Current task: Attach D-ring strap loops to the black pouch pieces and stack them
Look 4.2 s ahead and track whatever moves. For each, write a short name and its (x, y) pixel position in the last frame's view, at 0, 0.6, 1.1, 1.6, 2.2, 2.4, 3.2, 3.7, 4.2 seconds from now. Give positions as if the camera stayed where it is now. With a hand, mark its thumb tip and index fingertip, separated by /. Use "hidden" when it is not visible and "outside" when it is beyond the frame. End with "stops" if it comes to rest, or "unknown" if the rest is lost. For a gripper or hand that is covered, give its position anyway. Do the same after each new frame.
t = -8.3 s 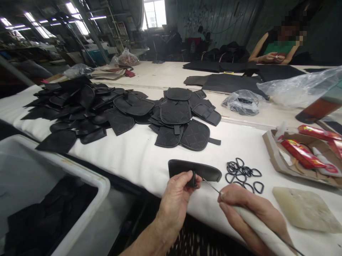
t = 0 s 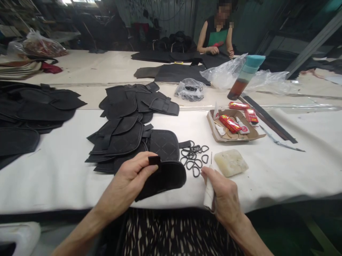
white-handled awl: (209, 188) (197, 178) (200, 179) (187, 169) (172, 173) (169, 180) (177, 175) (181, 170) (160, 226)
black quilted pouch piece: (159, 178) (163, 177) (163, 182) (168, 189) (165, 191) (166, 192) (166, 193) (166, 190) (143, 180)
black D-ring: (196, 171) (196, 171) (197, 172) (186, 158) (170, 158) (167, 162) (167, 164) (164, 164) (149, 189)
left hand: (156, 163)/(160, 166) (162, 159)/(164, 163) (164, 162)/(167, 166) (167, 166)/(170, 166) (165, 166)/(170, 170) (163, 166)/(167, 157) (163, 167)/(164, 163) (158, 169)/(157, 165) (149, 174)/(155, 184)
right hand: (203, 178)/(200, 172) (204, 174)/(197, 169) (204, 178)/(198, 172) (187, 159)/(184, 158) (170, 162)/(167, 165) (169, 166)/(165, 172) (170, 164)/(170, 165) (166, 162)/(173, 161) (153, 198)/(149, 212)

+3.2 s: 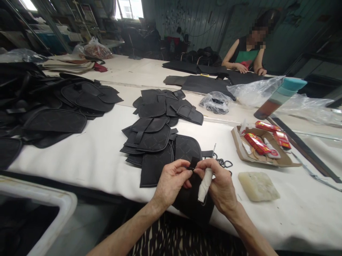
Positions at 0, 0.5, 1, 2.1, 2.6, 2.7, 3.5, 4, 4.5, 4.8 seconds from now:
white-handled awl: (206, 182) (212, 178) (198, 227) (192, 202) (192, 200) (191, 200) (207, 178) (207, 177) (206, 175) (205, 174)
black quilted pouch piece: (193, 197) (195, 194) (177, 178) (177, 179) (177, 179) (178, 179) stops
black D-ring: (192, 169) (191, 168) (176, 190) (182, 184) (181, 188) (180, 189) (177, 197) (177, 195) stops
left hand: (193, 171)/(192, 168) (189, 172)/(187, 167) (181, 174)/(186, 186) (185, 184)/(189, 192) (183, 182)/(187, 193) (183, 183)/(187, 193) (180, 179)/(186, 185) (181, 178)/(184, 185) (180, 177)/(183, 184) (179, 176)/(182, 183)
right hand: (198, 170)/(199, 170) (197, 167)/(204, 167) (188, 198)/(187, 210) (188, 188)/(191, 193) (188, 187)/(190, 191) (188, 187)/(191, 191) (191, 169)/(200, 169) (191, 168)/(199, 168) stops

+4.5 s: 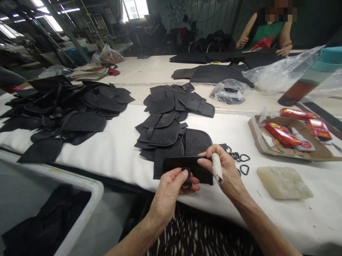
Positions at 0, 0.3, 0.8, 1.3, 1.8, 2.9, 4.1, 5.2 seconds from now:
white-handled awl: (217, 167) (216, 166) (268, 190) (328, 210) outside hidden (224, 180) (267, 207)
black quilted pouch piece: (188, 169) (188, 168) (188, 167) (187, 164) (183, 156) (188, 163) (186, 164) (165, 140)
black D-ring: (186, 185) (185, 185) (184, 181) (188, 177) (188, 172) (191, 175) (188, 178) (162, 157)
left hand: (189, 169)/(193, 177) (188, 169)/(192, 175) (187, 166)/(190, 172) (189, 166)/(192, 167) (186, 162)/(192, 164) (190, 166)/(194, 168) (188, 168)/(195, 169) (159, 148)/(163, 146)
right hand: (199, 159)/(209, 160) (198, 160)/(207, 158) (237, 171)/(242, 169) unknown

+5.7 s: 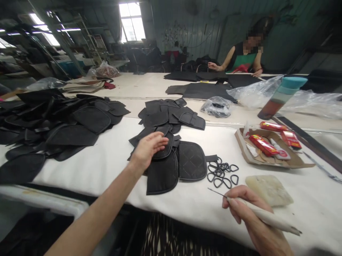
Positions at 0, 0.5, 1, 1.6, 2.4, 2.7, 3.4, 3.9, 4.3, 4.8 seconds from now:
white-handled awl: (259, 213) (264, 214) (234, 202) (208, 190) (227, 193) (234, 192) (209, 184) (208, 193) (218, 179) (217, 192)
black quilted pouch piece: (192, 161) (189, 153) (184, 161) (179, 181) (191, 187) (196, 190) (201, 198) (199, 197) (203, 196) (194, 187)
black D-ring: (217, 182) (217, 182) (217, 182) (218, 182) (220, 182) (228, 174) (202, 164) (199, 171) (199, 173) hidden
left hand: (161, 135)/(163, 134) (210, 159)/(210, 161) (203, 150)/(209, 153) (177, 159)/(176, 166) (189, 165)/(189, 172) (194, 167)/(195, 169) (201, 172)/(203, 177) (199, 173)/(199, 167) (199, 172)/(201, 172) (186, 176)/(197, 195)
right hand: (229, 197)/(226, 204) (240, 192)/(239, 189) (229, 187)/(221, 187) (211, 178)/(207, 181) (232, 180)/(222, 177) (232, 177)/(226, 173) (208, 171)/(201, 173) (207, 176)/(201, 180) (202, 170)/(207, 168) (199, 177)/(206, 177)

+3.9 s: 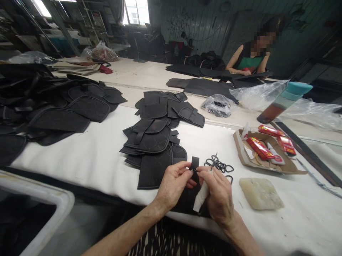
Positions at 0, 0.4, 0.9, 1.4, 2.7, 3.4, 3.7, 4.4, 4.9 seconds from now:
white-handled awl: (203, 193) (214, 180) (213, 194) (199, 242) (203, 217) (218, 203) (218, 197) (223, 193) (334, 240)
black quilted pouch piece: (192, 196) (197, 196) (188, 186) (186, 183) (183, 186) (187, 188) (187, 188) (187, 186) (187, 182)
black D-ring: (194, 170) (195, 172) hidden hidden hidden (185, 206) (181, 207) (182, 202) (182, 199)
left hand: (195, 171)/(195, 165) (195, 171)/(197, 171) (181, 174)/(191, 195) (187, 181)/(190, 188) (191, 193)/(196, 202) (186, 187)/(194, 195) (185, 187)/(190, 196) (185, 184)/(187, 192) (185, 185)/(188, 189)
right hand: (203, 176)/(196, 180) (199, 169)/(203, 167) (195, 176)/(202, 177) (191, 210)/(187, 222) (195, 199)/(198, 205) (208, 188)/(215, 187) (202, 180)/(209, 182) (207, 180)/(215, 181) (307, 219)/(282, 203)

